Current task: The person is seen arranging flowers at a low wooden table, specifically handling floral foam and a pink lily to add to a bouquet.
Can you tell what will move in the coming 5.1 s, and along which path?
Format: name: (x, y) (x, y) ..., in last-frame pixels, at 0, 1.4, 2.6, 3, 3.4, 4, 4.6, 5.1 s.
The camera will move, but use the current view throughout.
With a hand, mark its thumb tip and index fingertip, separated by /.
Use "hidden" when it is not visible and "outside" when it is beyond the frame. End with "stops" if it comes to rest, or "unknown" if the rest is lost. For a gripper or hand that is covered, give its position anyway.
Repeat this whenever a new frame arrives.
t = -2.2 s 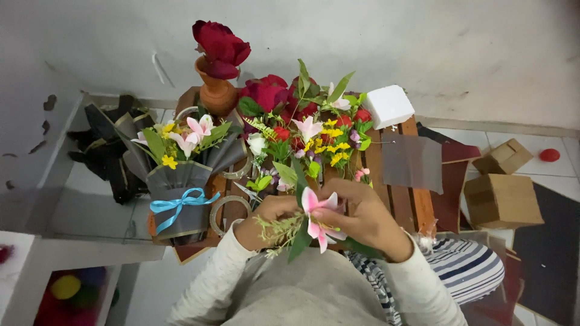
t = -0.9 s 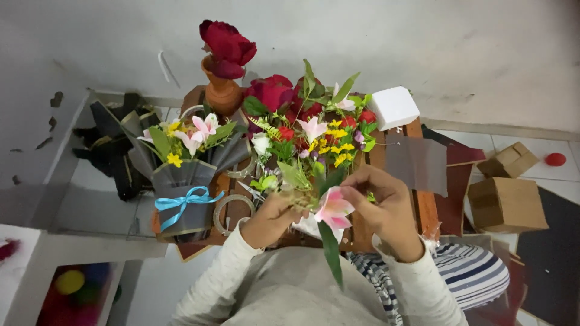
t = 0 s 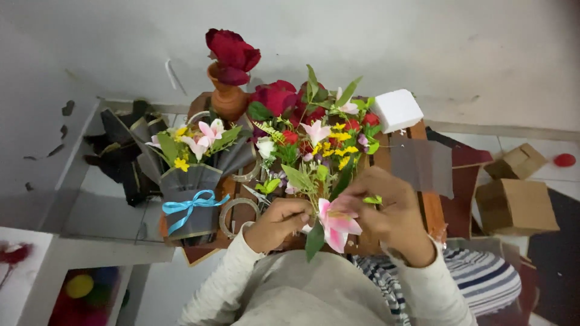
pink lily stem with leaves: (333, 220) (319, 184) (309, 190) (312, 195) (318, 204) (328, 216) (335, 220) (329, 220)
left hand: (311, 212)/(306, 228) (301, 196)/(307, 202) (292, 196)/(283, 216) (287, 203)/(275, 230) (293, 204)/(274, 223) (299, 214)/(312, 200) (298, 213)/(297, 223) (301, 219)/(282, 233)
right hand: (340, 200)/(339, 202) (329, 216)/(333, 186) (353, 188)/(344, 180) (343, 193)/(334, 204) (328, 194)/(328, 197) (358, 196)/(362, 206) (340, 204)/(339, 202) (339, 199)/(345, 201)

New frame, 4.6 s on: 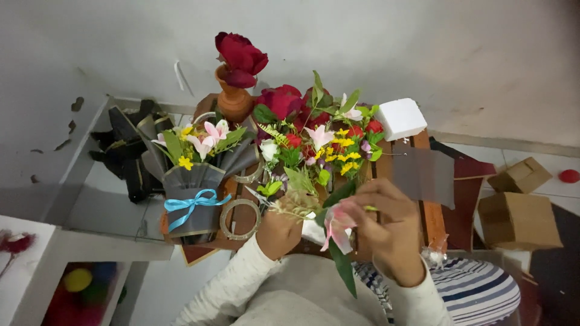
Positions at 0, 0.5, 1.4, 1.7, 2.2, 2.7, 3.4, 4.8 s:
pink lily stem with leaves: (335, 223) (329, 224) (324, 224) (326, 223) (323, 220) (330, 221) (327, 208) (333, 209)
left hand: (298, 215)/(297, 225) (301, 222)/(282, 235) (313, 216)/(299, 235) (310, 219)/(311, 233) (311, 220)/(308, 230) (309, 217)/(312, 228) (312, 207)/(302, 226) (310, 209)/(303, 225)
right hand: (341, 206)/(340, 204) (340, 201)/(346, 204) (334, 210)/(342, 195) (340, 204)/(349, 193) (340, 198)/(340, 186) (359, 202)/(361, 191) (358, 191)/(344, 184) (380, 182)/(379, 173)

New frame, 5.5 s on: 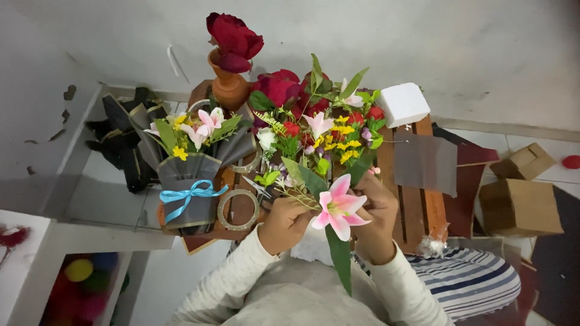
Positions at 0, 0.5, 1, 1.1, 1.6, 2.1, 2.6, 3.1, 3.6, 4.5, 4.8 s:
pink lily stem with leaves: (336, 208) (337, 209) (327, 202) (326, 198) (316, 197) (305, 172) (323, 159) (324, 160) (334, 154) (326, 147) (329, 147)
left hand: (314, 202)/(313, 222) (315, 207)/(299, 227) (306, 201)/(297, 221) (301, 200)/(297, 220) (293, 200)/(294, 189) (278, 186)/(277, 205) (308, 187)/(312, 205) (315, 191)/(328, 199) (327, 186)/(340, 193) (320, 183)/(328, 196) (323, 185)/(332, 191)
right hand: (349, 192)/(343, 190) (382, 160)/(381, 160) (401, 174)/(401, 168) (379, 185)/(366, 181) (328, 207)/(317, 207) (371, 184)/(367, 188) (329, 182)/(316, 183) (342, 184)/(338, 201) (350, 173)/(346, 183) (334, 180)/(329, 186) (364, 170)/(379, 158)

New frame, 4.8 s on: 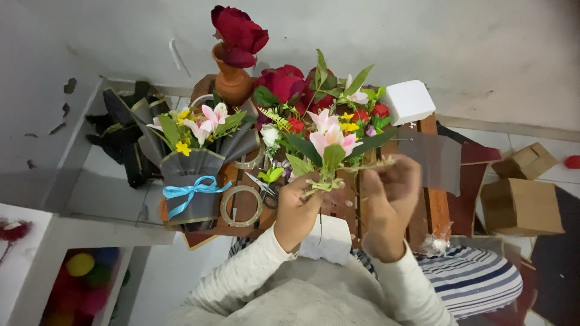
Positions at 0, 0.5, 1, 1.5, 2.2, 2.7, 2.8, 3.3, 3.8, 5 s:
pink lily stem with leaves: (333, 145) (335, 152) (340, 158) (351, 162) (360, 155) (363, 157) (363, 157) (350, 152) (339, 146) (331, 170)
left hand: (326, 183)/(335, 189) (328, 184)/(332, 184) (334, 191)/(338, 194) (338, 190)/(342, 197) (341, 185)/(350, 179) (328, 187)/(347, 181) (326, 189)/(350, 179) (331, 186)/(342, 174) (328, 184)/(327, 163) (305, 197)/(308, 201)
right hand: (368, 168)/(384, 157) (345, 192)/(335, 183) (345, 178)/(341, 188) (348, 184)/(343, 184) (366, 173)/(374, 179) (362, 176)/(376, 174) (361, 172)/(372, 173) (379, 175)/(380, 173) (352, 203)/(375, 185) (391, 195)/(405, 173)

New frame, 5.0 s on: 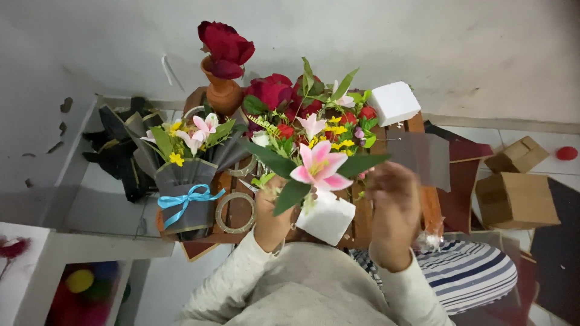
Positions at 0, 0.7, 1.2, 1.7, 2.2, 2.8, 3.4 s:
pink lily stem with leaves: (318, 169) (327, 149) (421, 110) (443, 145) (394, 148) (333, 186) (337, 203)
white foam block: (325, 217) (325, 217) (331, 206) (331, 201) (332, 204) (325, 205) hidden
left hand: (295, 197)/(297, 200) (320, 177)/(313, 156) (329, 211)/(318, 181) (320, 219)/(312, 183) (324, 222)/(317, 200) (321, 223)/(318, 204) (314, 216)/(311, 197)
right hand: (374, 188)/(385, 166) (308, 192)/(309, 187) (373, 162)/(364, 162) (384, 173)/(372, 175) (366, 182)/(355, 195) (349, 195)/(339, 195) (378, 192)/(358, 180)

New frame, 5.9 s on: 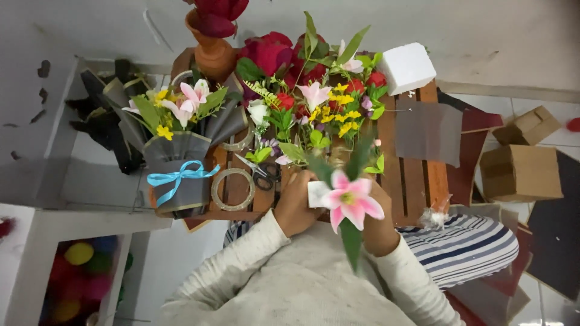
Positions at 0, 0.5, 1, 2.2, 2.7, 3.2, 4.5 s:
pink lily stem with leaves: (348, 199) (336, 195) (345, 195) (334, 185) (365, 94) (358, 115) (333, 190)
white foam block: (324, 195) (319, 191) (323, 192) (320, 199) (350, 160) (339, 168) (318, 204)
left hand: (322, 206)/(319, 184) (314, 180)/(318, 177) (326, 202)/(317, 182) (331, 203)/(328, 180) (344, 163)/(334, 147) (335, 178)/(323, 154) (319, 203)/(320, 180)
right hand: (369, 198)/(343, 185) (373, 164)/(359, 147) (363, 182)/(354, 167) (335, 181)/(345, 197) (350, 123)/(355, 131) (342, 140)/(352, 157) (334, 212)/(337, 220)

